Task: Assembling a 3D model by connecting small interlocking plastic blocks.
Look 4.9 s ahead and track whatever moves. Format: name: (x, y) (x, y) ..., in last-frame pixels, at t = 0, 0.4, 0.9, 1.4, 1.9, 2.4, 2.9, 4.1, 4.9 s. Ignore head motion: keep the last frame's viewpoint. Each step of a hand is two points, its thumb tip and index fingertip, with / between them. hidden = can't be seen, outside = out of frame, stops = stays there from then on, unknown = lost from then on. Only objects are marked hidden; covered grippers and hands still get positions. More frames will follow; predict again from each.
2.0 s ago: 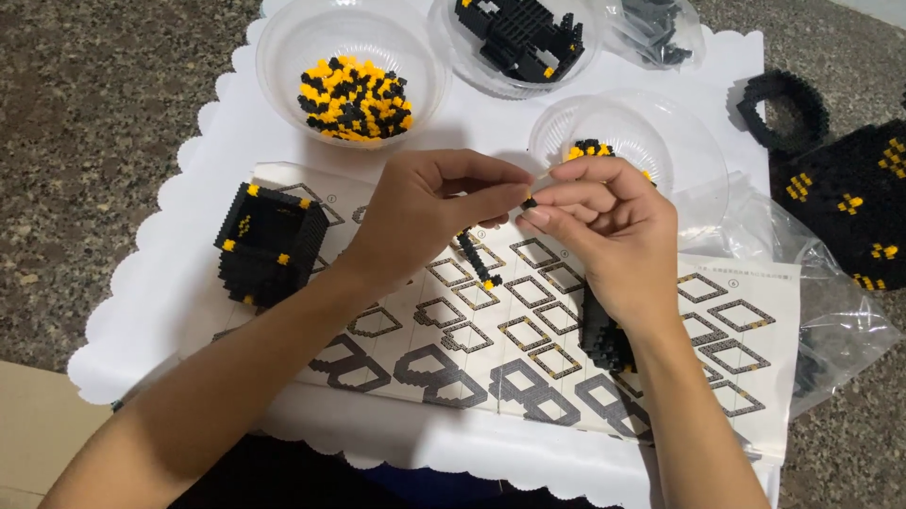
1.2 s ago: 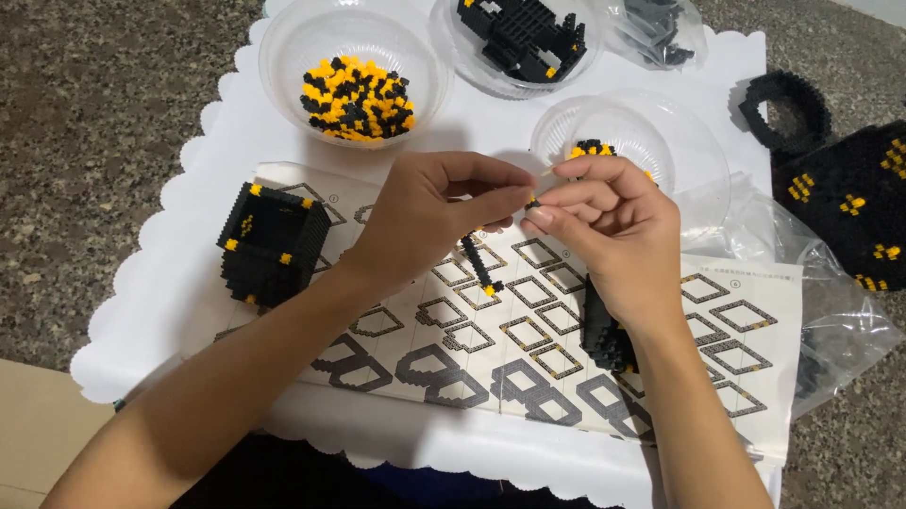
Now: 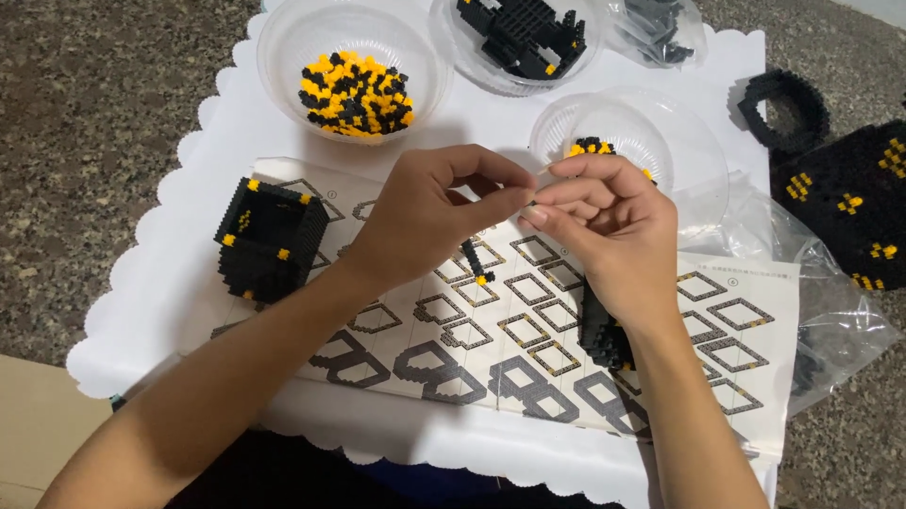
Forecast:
left hand: (521, 198)/(527, 186) (524, 194)/(529, 180) (525, 196)/(530, 180) (523, 199)/(529, 180) (520, 199)/(527, 184) (519, 202)/(526, 188) (514, 207)/(521, 195) (519, 209)/(524, 207) (520, 205)/(528, 191)

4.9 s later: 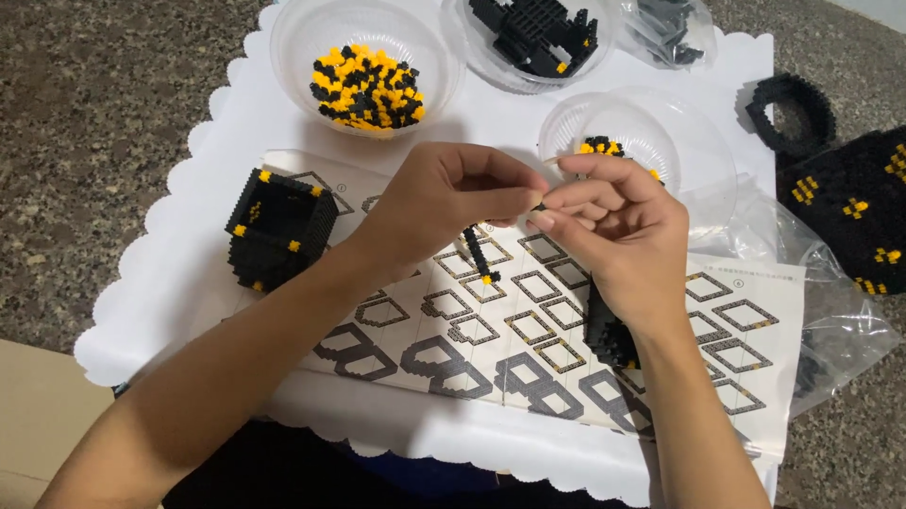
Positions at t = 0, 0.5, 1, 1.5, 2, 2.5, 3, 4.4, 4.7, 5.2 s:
black and yellow L-shaped block strip: (474, 246) (473, 249) (473, 255) (473, 248) (484, 250) (484, 243) (482, 245) (485, 247) (472, 247) (459, 261)
left hand: (533, 202)/(541, 188) (536, 205)/(542, 189) (538, 209)/(544, 204) (537, 201)/(545, 189) (544, 203)/(552, 191) (537, 196)/(552, 179) (535, 193)/(549, 178) (536, 195)/(549, 182) (529, 202)/(537, 190) (455, 227)/(470, 198)
right hand: (535, 223)/(560, 163) (534, 223)/(560, 164) (536, 223)/(562, 172) (541, 223)/(566, 167) (543, 216)/(571, 173) (544, 213)/(574, 170) (544, 215)/(572, 170) (543, 212)/(565, 166) (533, 220)/(551, 172) (512, 272)/(502, 227)

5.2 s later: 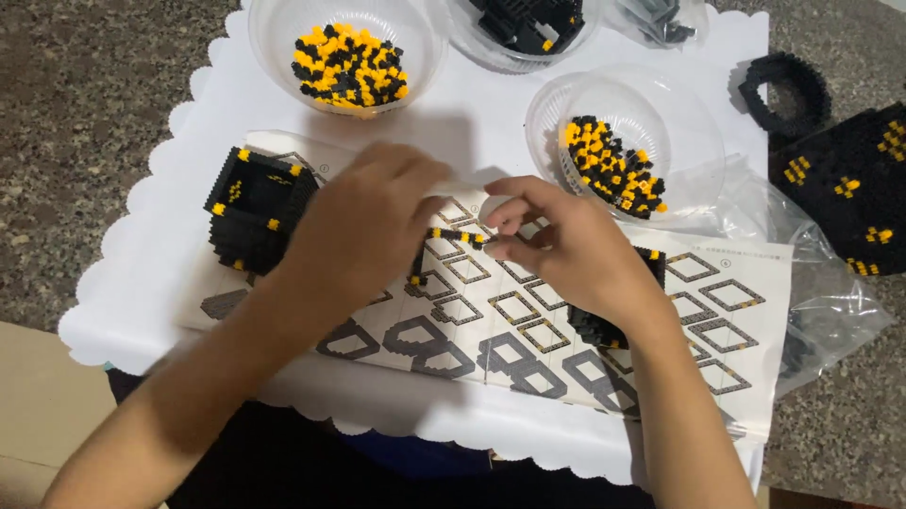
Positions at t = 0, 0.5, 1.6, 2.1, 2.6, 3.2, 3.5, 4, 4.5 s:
black and yellow L-shaped block strip: (440, 239) (470, 243) (448, 245) (480, 244) (483, 247) (458, 244) (456, 247) (438, 244) (445, 235)
small beige mallet: (456, 192) (476, 221) (471, 211) (494, 224) (500, 228) (474, 218) (462, 228) (445, 210) (424, 176)
left hand: (436, 204)/(450, 175) (441, 231)/(457, 215) (444, 222)/(449, 223) (460, 245)/(473, 236) (463, 243)/(470, 243) (444, 232)/(456, 233) (443, 227)/(452, 225) (420, 227)/(428, 227) (397, 206)/(406, 190)
right hand: (494, 249)/(483, 203) (487, 256)/(479, 194) (493, 255)/(480, 197) (500, 257)/(483, 191) (515, 246)/(488, 178) (511, 256)/(482, 198) (499, 263)/(477, 200) (487, 259)/(467, 209) (497, 255)/(480, 206)

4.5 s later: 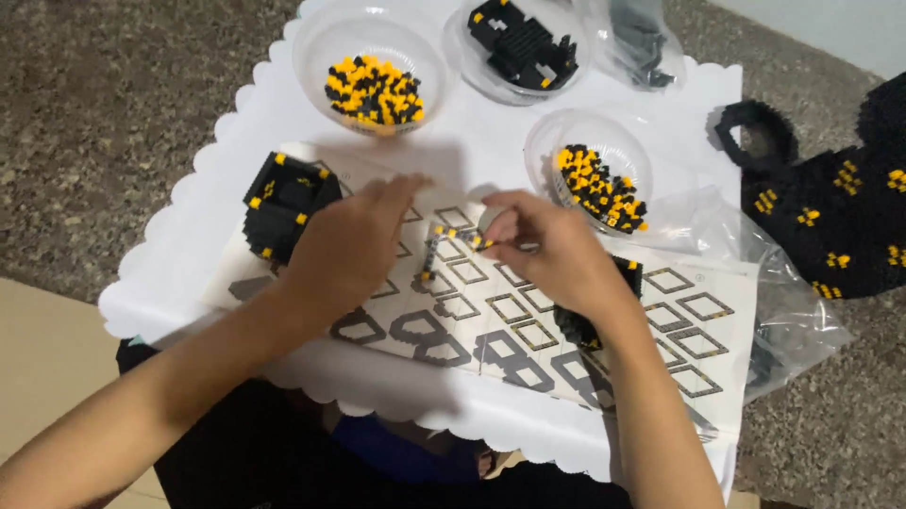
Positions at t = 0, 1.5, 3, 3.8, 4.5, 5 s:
black and yellow L-shaped block strip: (447, 238) (500, 147) (417, 54) (444, 79) (456, 90) (410, 27)
small beige mallet: (432, 187) hidden (386, 206) stops
left hand: (407, 209)/(416, 197) (492, 140)/(501, 134) (404, 45)/(408, 41) (429, 68)/(442, 63) (443, 84)/(460, 83) (387, 35)/(398, 46)
right hand: (492, 258)/(479, 215) (724, 131)/(743, 121) (578, 201)/(579, 174) (637, 161)/(631, 147) (628, 184)/(625, 150) (628, 149)/(632, 131)

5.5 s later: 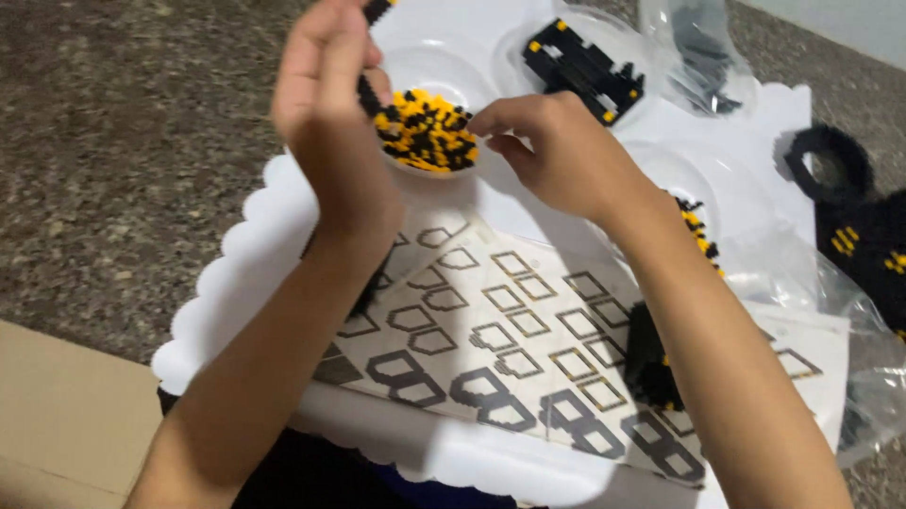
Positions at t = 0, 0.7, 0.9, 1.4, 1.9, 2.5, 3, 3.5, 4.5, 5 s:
black and yellow L-shaped block strip: (368, 64) (367, 83) (396, 104) (421, 85) (429, 87) (508, 117) (570, 200) (572, 200) (561, 211) (556, 209)
short black block piece: hidden hidden hidden hidden hidden hidden (602, 231) (624, 225) (599, 233) (590, 239)
left hand: (353, 25)/(364, 13) (360, 26)/(361, 33) (392, 41)/(394, 60) (414, 59)/(426, 40) (424, 64)/(434, 46) (499, 114)/(515, 99) (562, 196)/(584, 187) (564, 194)/(585, 188) (585, 223)/(589, 213) (587, 229)/(586, 212)
right hand: (498, 140)/(474, 135) (524, 118)/(501, 82) (718, 192)/(696, 197) (670, 233)/(664, 208) (690, 228)/(674, 204) (671, 225)/(671, 196) (611, 236)/(598, 214) (626, 228)/(614, 217) (603, 248)/(596, 225) (596, 254)/(593, 232)

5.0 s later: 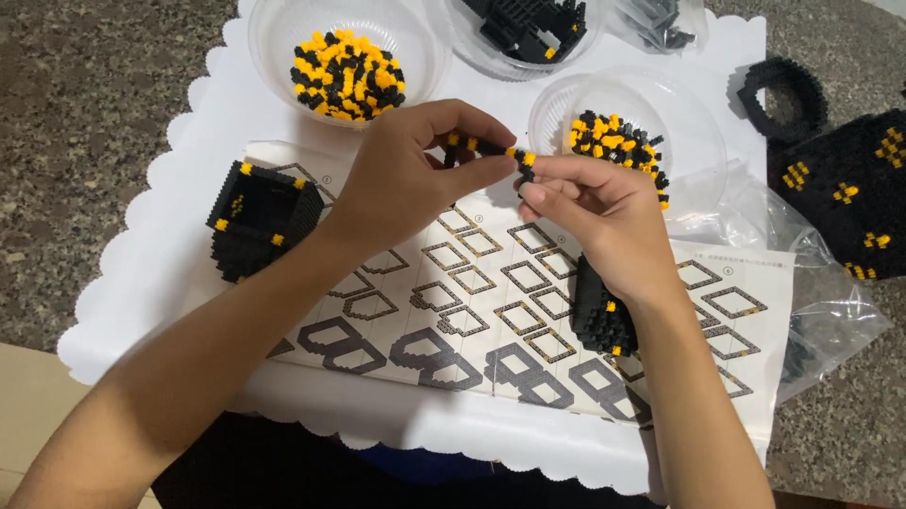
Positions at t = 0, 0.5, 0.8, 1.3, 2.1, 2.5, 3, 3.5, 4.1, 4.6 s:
black and yellow L-shaped block strip: (481, 147) (482, 154) (480, 155) (476, 158) (478, 158) (477, 157) (478, 162) (478, 171) (453, 238) (450, 237)
short black block piece: (522, 180) (518, 184) (519, 184) (520, 185) (520, 184) (518, 185) (520, 187) (520, 201) (486, 252) (483, 255)
left hand: (512, 165)/(510, 146) (516, 167)/(520, 153) (514, 165)/(513, 154) (512, 167)/(510, 159) (513, 167)/(514, 161) (513, 166)/(512, 160) (516, 172)/(515, 163) (509, 176)/(512, 170) (467, 217)/(458, 202) (453, 192)/(444, 212)
right hand: (530, 195)/(526, 172) (526, 197)/(520, 181) (525, 197)/(519, 179) (524, 195)/(514, 177) (526, 195)/(516, 177) (526, 196)/(518, 180) (526, 194)/(517, 182) (523, 191)/(516, 194) (486, 269)/(472, 208) (487, 269)/(482, 220)

